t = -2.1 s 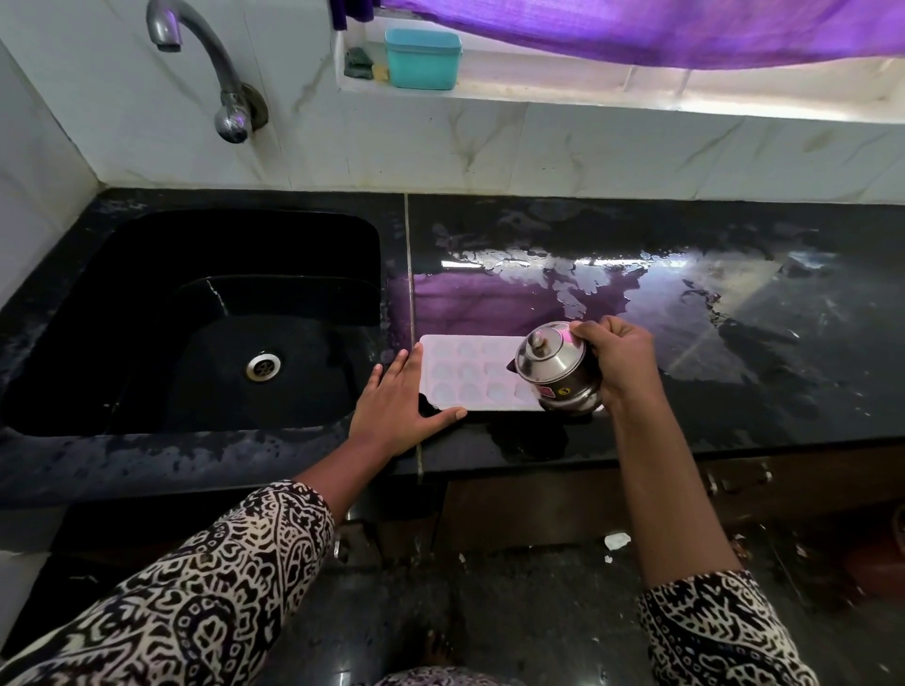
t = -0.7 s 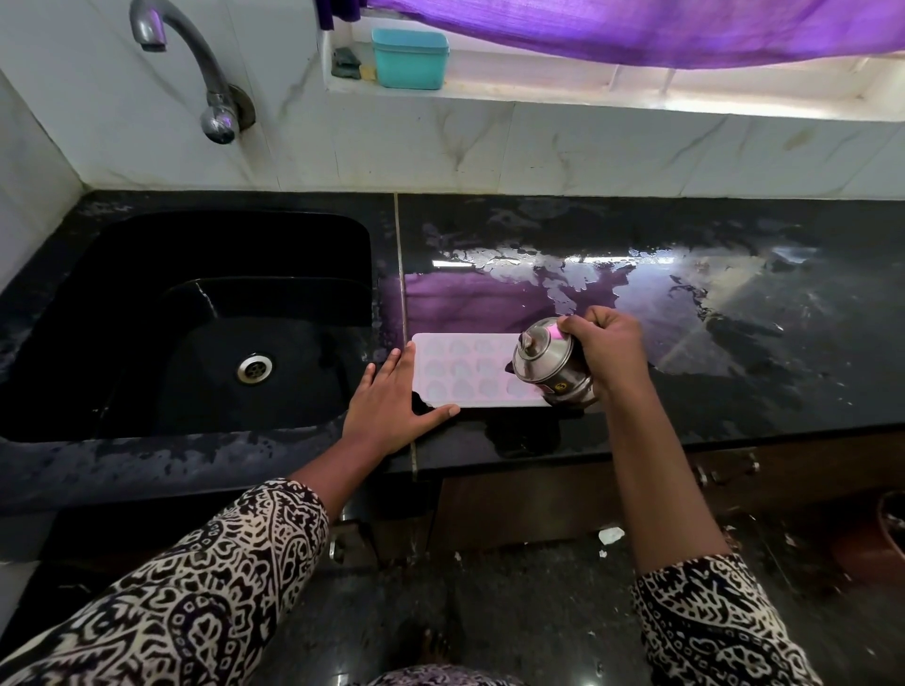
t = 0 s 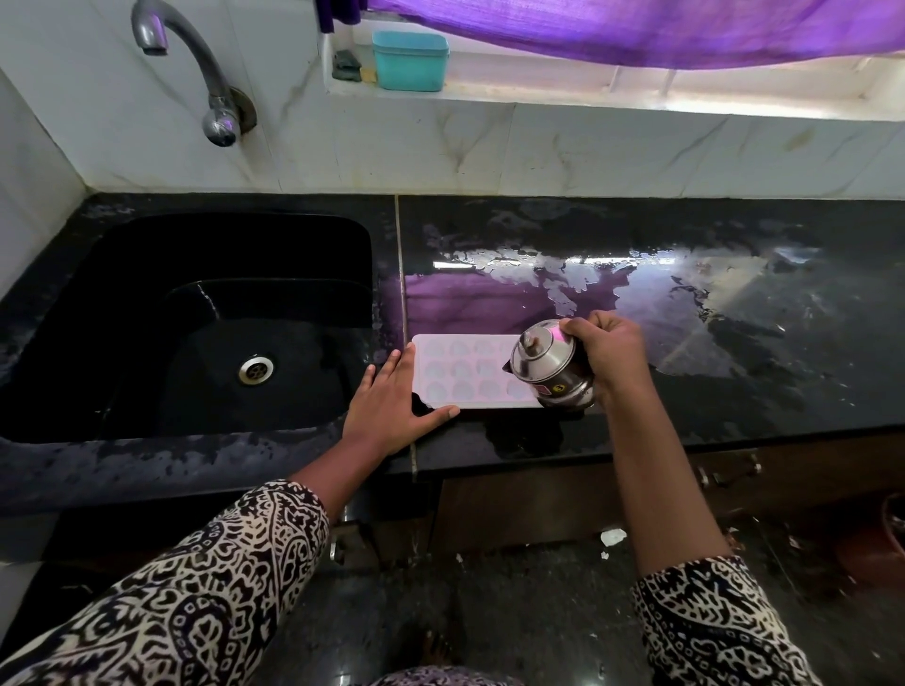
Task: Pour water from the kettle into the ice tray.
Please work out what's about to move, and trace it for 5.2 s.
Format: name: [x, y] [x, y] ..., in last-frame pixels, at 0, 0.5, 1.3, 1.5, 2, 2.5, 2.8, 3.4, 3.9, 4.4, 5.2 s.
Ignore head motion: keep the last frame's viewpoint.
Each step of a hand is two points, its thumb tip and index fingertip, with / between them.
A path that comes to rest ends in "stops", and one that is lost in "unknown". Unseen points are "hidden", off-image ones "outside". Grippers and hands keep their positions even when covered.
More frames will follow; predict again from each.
small steel kettle: [552, 365] [550, 366] [582, 367] [583, 366] [583, 365] [583, 366] [582, 366] [583, 366] [611, 371] stops
right hand: [562, 323]/[585, 335] [559, 327]/[581, 338] [594, 326]/[612, 338] [593, 326]/[610, 338] [590, 328]/[610, 339] [592, 326]/[609, 338] [592, 328]/[607, 338] [594, 327]/[618, 338] [626, 331]/[651, 347] [622, 328]/[639, 341] [623, 328]/[640, 342]

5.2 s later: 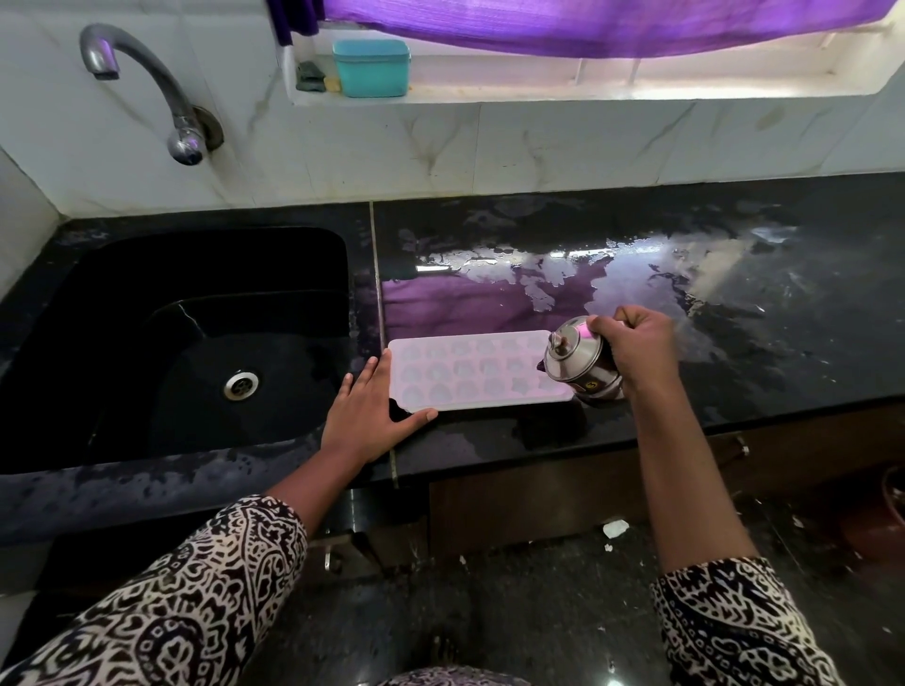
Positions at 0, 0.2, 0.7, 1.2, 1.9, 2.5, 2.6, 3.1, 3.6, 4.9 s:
small steel kettle: [585, 358] [586, 357] [594, 358] [612, 366] [609, 367] [610, 367] [611, 367] [605, 361] [512, 274] [435, 288]
right hand: [592, 320]/[608, 333] [594, 320]/[612, 331] [611, 321]/[635, 332] [626, 329]/[645, 340] [619, 331]/[636, 342] [622, 330]/[637, 342] [625, 329]/[643, 342] [626, 324]/[647, 335] [534, 244]/[543, 244] [486, 263]/[498, 269]

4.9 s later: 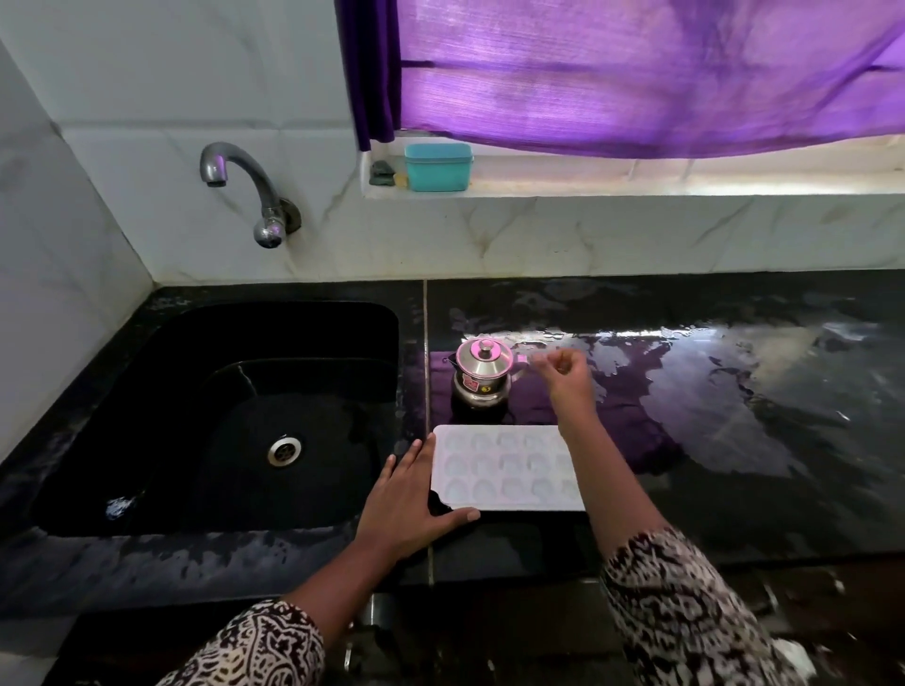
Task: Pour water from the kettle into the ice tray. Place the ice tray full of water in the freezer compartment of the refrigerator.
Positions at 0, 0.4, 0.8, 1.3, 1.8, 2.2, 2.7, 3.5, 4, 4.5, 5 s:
white plastic ice tray: [515, 467] [515, 467] [522, 467] [561, 493] [658, 619] outside outside hidden hidden hidden hidden
left hand: [477, 508]/[434, 430] [425, 460]/[411, 427] [432, 459]/[434, 445] [472, 453]/[480, 439] [559, 522]/[576, 505] [662, 660]/[687, 640] outside unknown
right hand: [535, 354]/[547, 360] [626, 470]/[628, 458] [613, 476]/[617, 463] [663, 537]/[673, 522] outside outside unknown

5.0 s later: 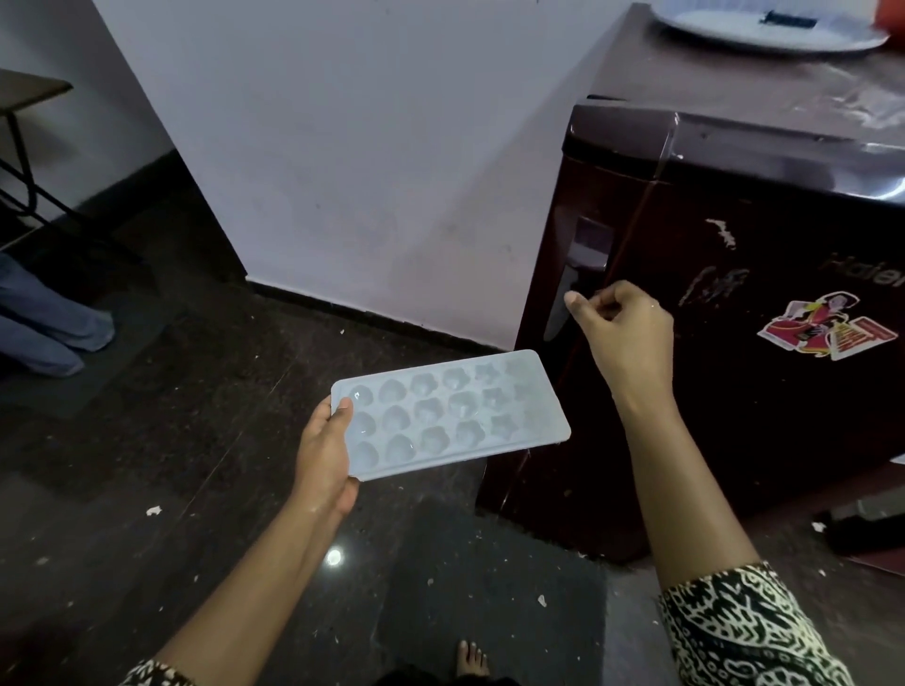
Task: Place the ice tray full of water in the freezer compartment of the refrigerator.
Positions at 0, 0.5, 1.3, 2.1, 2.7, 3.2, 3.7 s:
white plastic ice tray: [448, 414] [404, 410] [345, 430] [315, 441] [365, 457] [530, 431] [651, 369]
maroon refrigerator door: [714, 354] [713, 363] [728, 415] [742, 475] [894, 604] stops
left hand: [346, 399]/[359, 390] [310, 383]/[327, 376] [266, 387]/[279, 382] [243, 390]/[257, 384] [307, 390]/[322, 387] [443, 369]/[450, 366] [539, 330]/[551, 326]
right hand: [572, 291]/[589, 306] [545, 268]/[577, 268] [478, 377]/[535, 331] [462, 405]/[571, 423] [526, 455]/[512, 445] [656, 458]/[652, 437] [762, 400]/[760, 383]

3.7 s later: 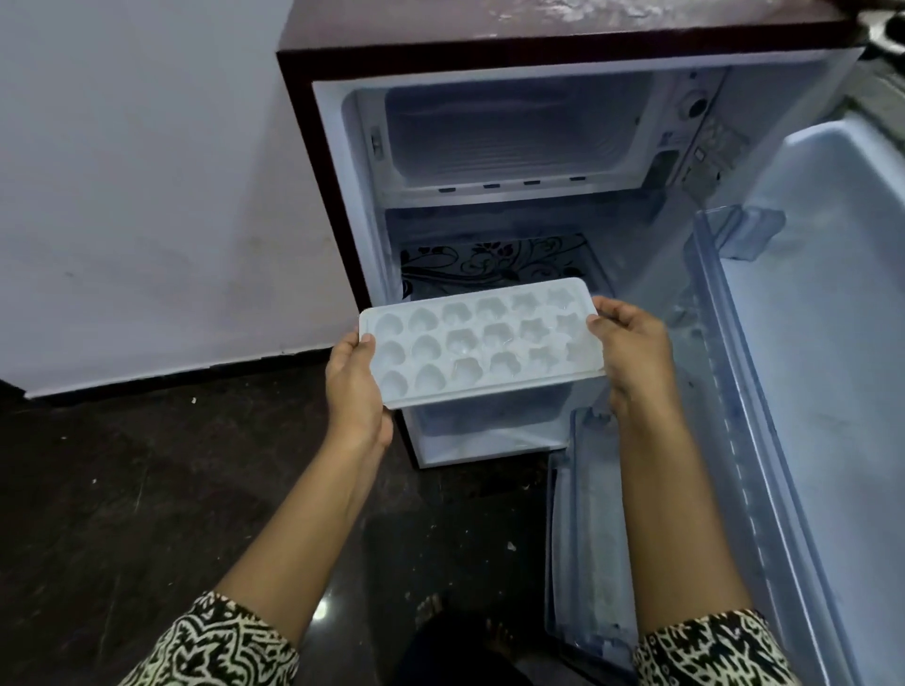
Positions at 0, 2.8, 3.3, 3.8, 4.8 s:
white plastic ice tray: [482, 341] hidden [501, 150] [501, 150] hidden
maroon refrigerator door: [792, 424] [792, 424] [792, 424] [792, 424] [605, 313]

